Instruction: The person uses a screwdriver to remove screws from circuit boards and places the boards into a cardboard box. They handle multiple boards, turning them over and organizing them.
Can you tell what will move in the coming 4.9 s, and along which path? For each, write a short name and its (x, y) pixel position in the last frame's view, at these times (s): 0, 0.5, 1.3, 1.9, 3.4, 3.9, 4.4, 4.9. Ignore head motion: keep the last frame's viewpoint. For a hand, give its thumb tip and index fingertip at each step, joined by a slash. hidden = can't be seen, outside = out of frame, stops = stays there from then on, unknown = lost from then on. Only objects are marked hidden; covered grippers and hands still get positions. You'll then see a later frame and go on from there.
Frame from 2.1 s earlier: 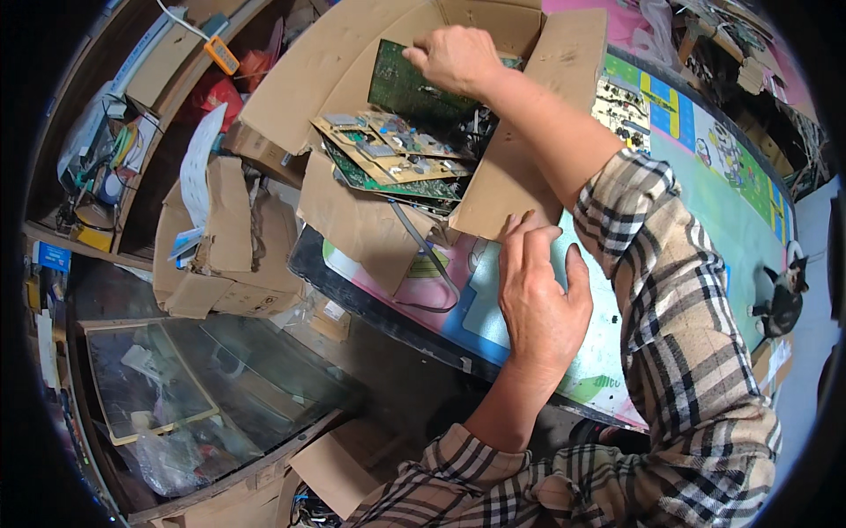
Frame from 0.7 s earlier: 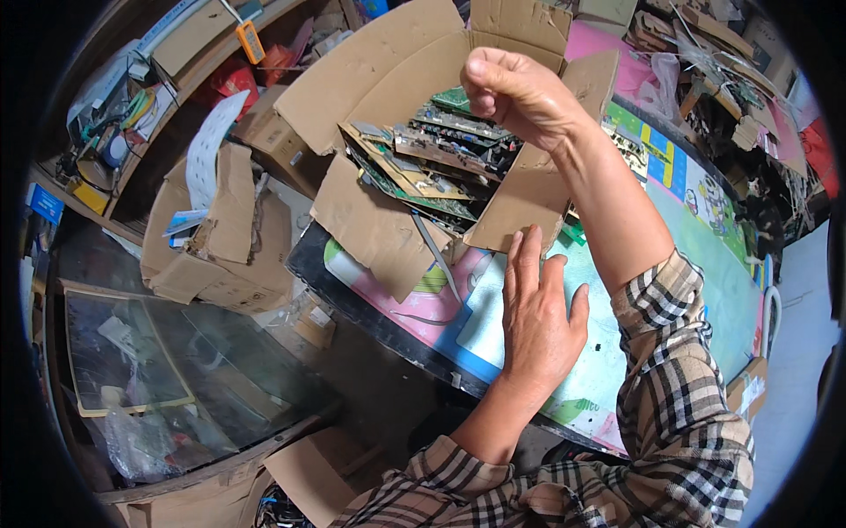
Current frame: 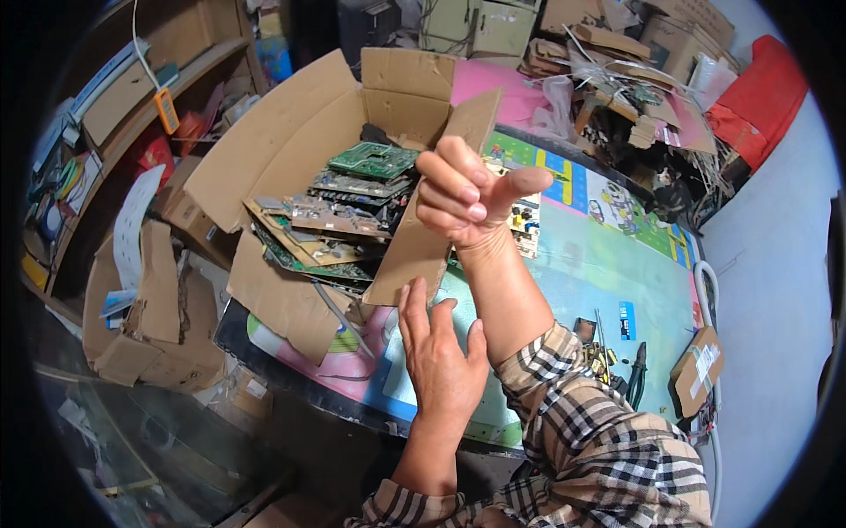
large yellow circuit board with silver heatsinks: (315, 242) (315, 242) (315, 242) (315, 242) (315, 242) (315, 230) (337, 193) (266, 158)
large open cardboard box: (346, 205) (345, 207) (328, 217) stops
left hand: (475, 328)/(453, 306) (470, 326)/(450, 308) (521, 338)/(521, 320) (525, 339)/(523, 331) (481, 314)/(472, 321) (424, 320)/(415, 312) (411, 321)/(405, 317) (340, 320)/(356, 303)
right hand: (560, 175)/(482, 182) (574, 189)/(517, 204) (553, 319)/(441, 263) (545, 309)/(442, 268) (431, 199)/(418, 214) (271, 222)/(275, 205) (318, 152)/(323, 142) (346, 97)/(337, 92)

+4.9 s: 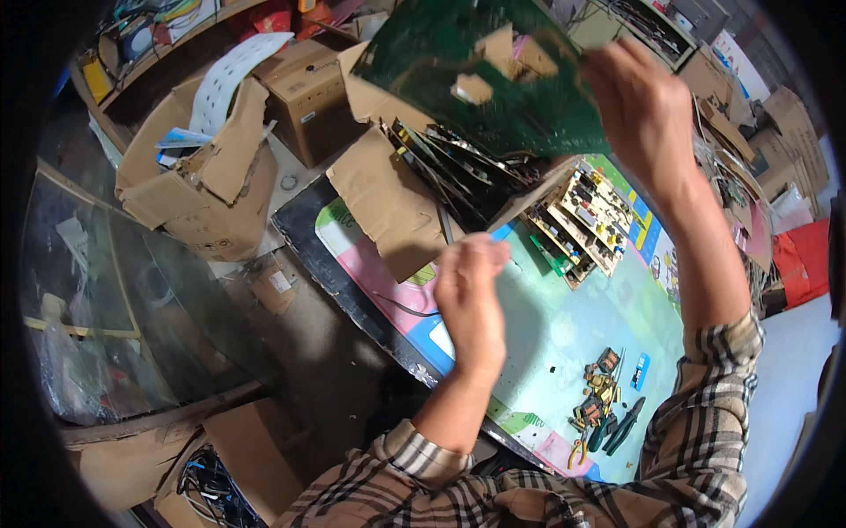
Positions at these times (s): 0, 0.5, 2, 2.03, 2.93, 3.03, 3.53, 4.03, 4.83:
large yellow circuit board with silver heatsinks: (482, 73) (476, 225) (473, 219) (469, 218) (473, 218) (473, 218) (479, 222) (636, 122) hidden
left hand: (476, 245)/(488, 237) (366, 233)/(405, 205) (367, 227)/(392, 212) (366, 228)/(392, 213) (366, 229)/(390, 216) (366, 230)/(389, 216) (363, 229)/(397, 208) (515, 215)/(494, 182) (550, 253)/(541, 231)
right hand: (594, 75)/(586, 66) (564, 301)/(557, 281) (552, 292)/(541, 291) (551, 292)/(540, 291) (516, 301)/(497, 306) (516, 301)/(498, 308) (531, 299)/(514, 307) (694, 192)/(678, 194) (495, 102)/(497, 99)

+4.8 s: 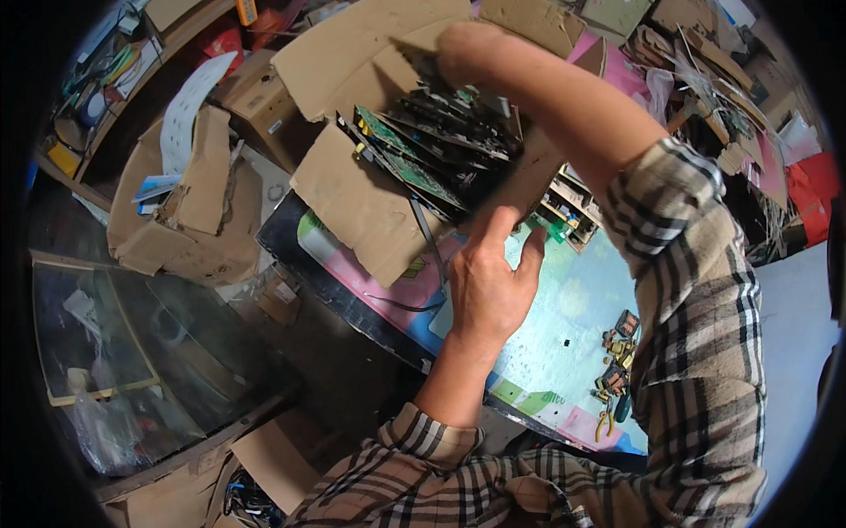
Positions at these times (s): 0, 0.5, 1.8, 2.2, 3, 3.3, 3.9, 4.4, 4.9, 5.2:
cream circuit board with black heatsink: (407, 161) (402, 160) (402, 141) (417, 128) (427, 111) (429, 109) (427, 108) (427, 109) (397, 138) hidden
large open cardboard box: (430, 132) (428, 142) (377, 160) (377, 160) (376, 160) (377, 158) (374, 156) (373, 158) (382, 161) (383, 161)
left hand: (534, 232)/(519, 208) (533, 241)/(519, 209) (541, 250)/(520, 210) (545, 253)/(526, 218) (544, 255)/(526, 215) (544, 255)/(525, 214) (543, 254)/(524, 212) (542, 253)/(522, 210) stops
right hand: (451, 69)/(455, 64) (372, 135)/(386, 118) (418, 89)/(406, 85) (464, 59)/(440, 56) (484, 42)/(467, 36) (485, 39)/(469, 37) (484, 40)/(467, 40) (483, 42)/(469, 39) (447, 66)/(428, 64) (372, 161)/(360, 140)

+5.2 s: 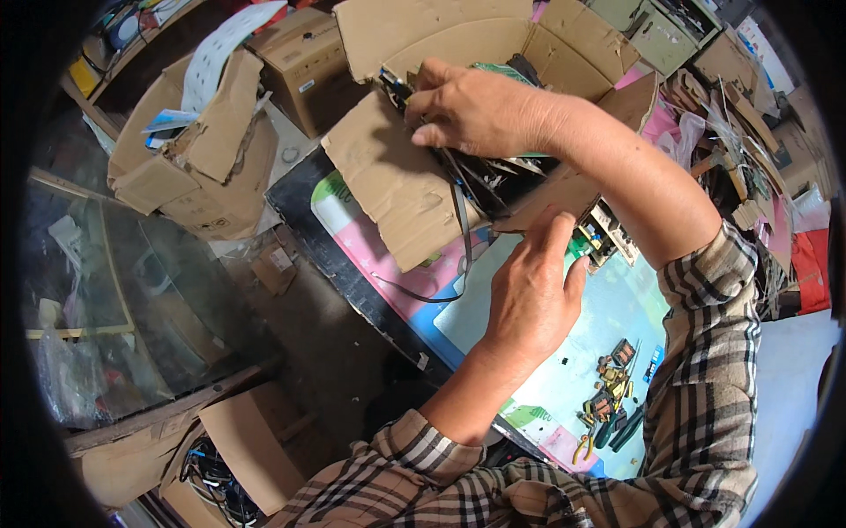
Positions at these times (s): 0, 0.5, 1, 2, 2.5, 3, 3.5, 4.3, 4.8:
large brown circuit board: (434, 143) (442, 128) (467, 135) (467, 134) (447, 128) (444, 127) (445, 127) (727, 147) (651, 404)
dark circuit board with ribbon cable: (465, 172) (485, 142) (532, 128) (533, 128) (490, 158) stops
right hand: (427, 134)/(418, 109) (481, 112)/(442, 77) (516, 76)/(480, 41) (513, 77)/(489, 48) (505, 101)/(492, 76) (497, 55)/(509, 55) (462, 54)/(476, 55) unknown

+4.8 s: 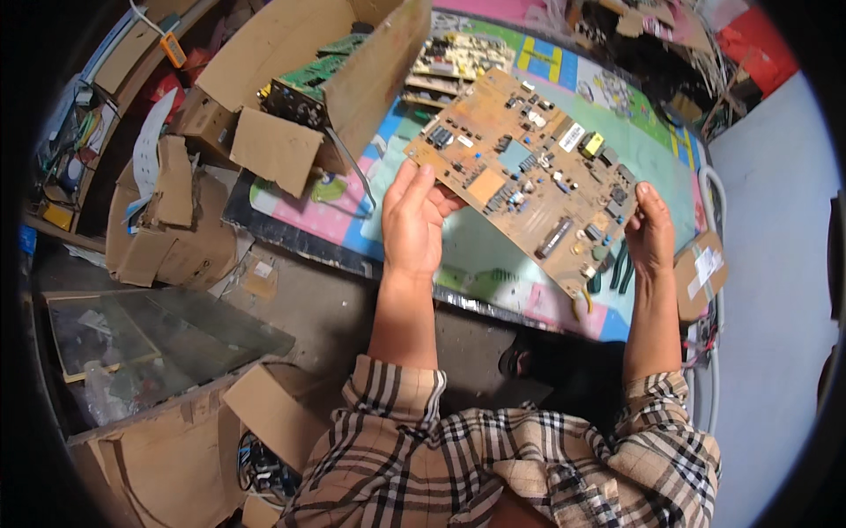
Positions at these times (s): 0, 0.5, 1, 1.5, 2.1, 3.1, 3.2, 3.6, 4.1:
large brown circuit board: (526, 178) (423, 229) (437, 247) (459, 260) stops
long green-handled screwdriver: (586, 239) (586, 239) (574, 229) (576, 234) (554, 299) (540, 299) (541, 298) (535, 299) (520, 301)
left hand: (424, 165)/(441, 147) (353, 226)/(346, 208) (381, 244)/(381, 233) (416, 274)/(415, 284) (481, 259)/(439, 214) (480, 270)/(454, 213) stops
right hand: (641, 184)/(635, 196) (627, 226)/(611, 230) (567, 266)/(582, 251) (573, 257)/(576, 258) (571, 320)/(569, 322) (553, 323)/(551, 313) (554, 319)/(551, 312) (548, 318)/(541, 324) (528, 321)/(529, 333)

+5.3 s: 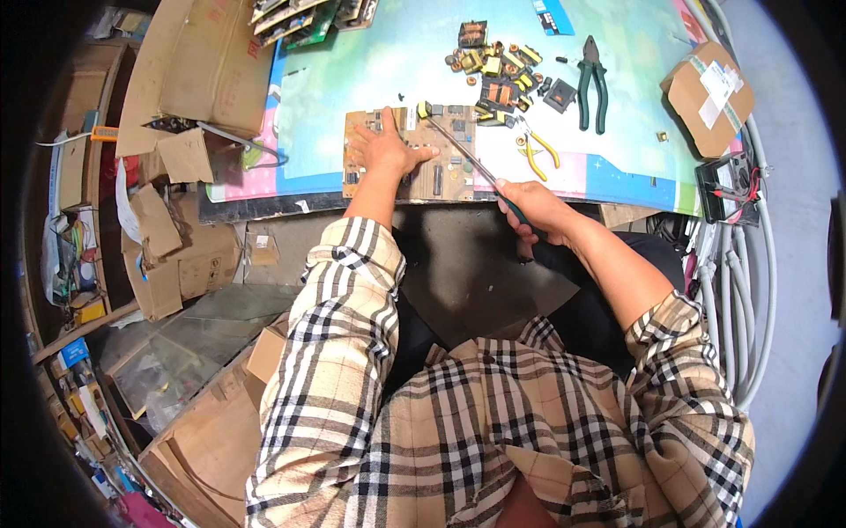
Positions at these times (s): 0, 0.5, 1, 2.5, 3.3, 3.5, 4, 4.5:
long green-handled screwdriver: (485, 174) (488, 170) (466, 139) (469, 162) (473, 167) (472, 171) (523, 75) (517, 72)
small yellow transformer: (424, 110) (421, 109) (407, 117) (411, 117) (393, 127) (398, 126) (393, 94) (389, 89)
left hand: (435, 153)/(382, 109) (436, 154)/(382, 109) (438, 152)/(385, 109) (442, 151)/(373, 117) (439, 151)/(371, 118) (430, 159)/(371, 119) (400, 106)/(389, 89) (386, 100)/(382, 96)
right hand: (500, 180)/(508, 208) (504, 190)/(520, 192) (471, 140)/(497, 176) (480, 185)/(499, 186) (491, 188)/(515, 191) (490, 185)/(514, 188) (534, 90)/(548, 119) (517, 79)/(533, 99)

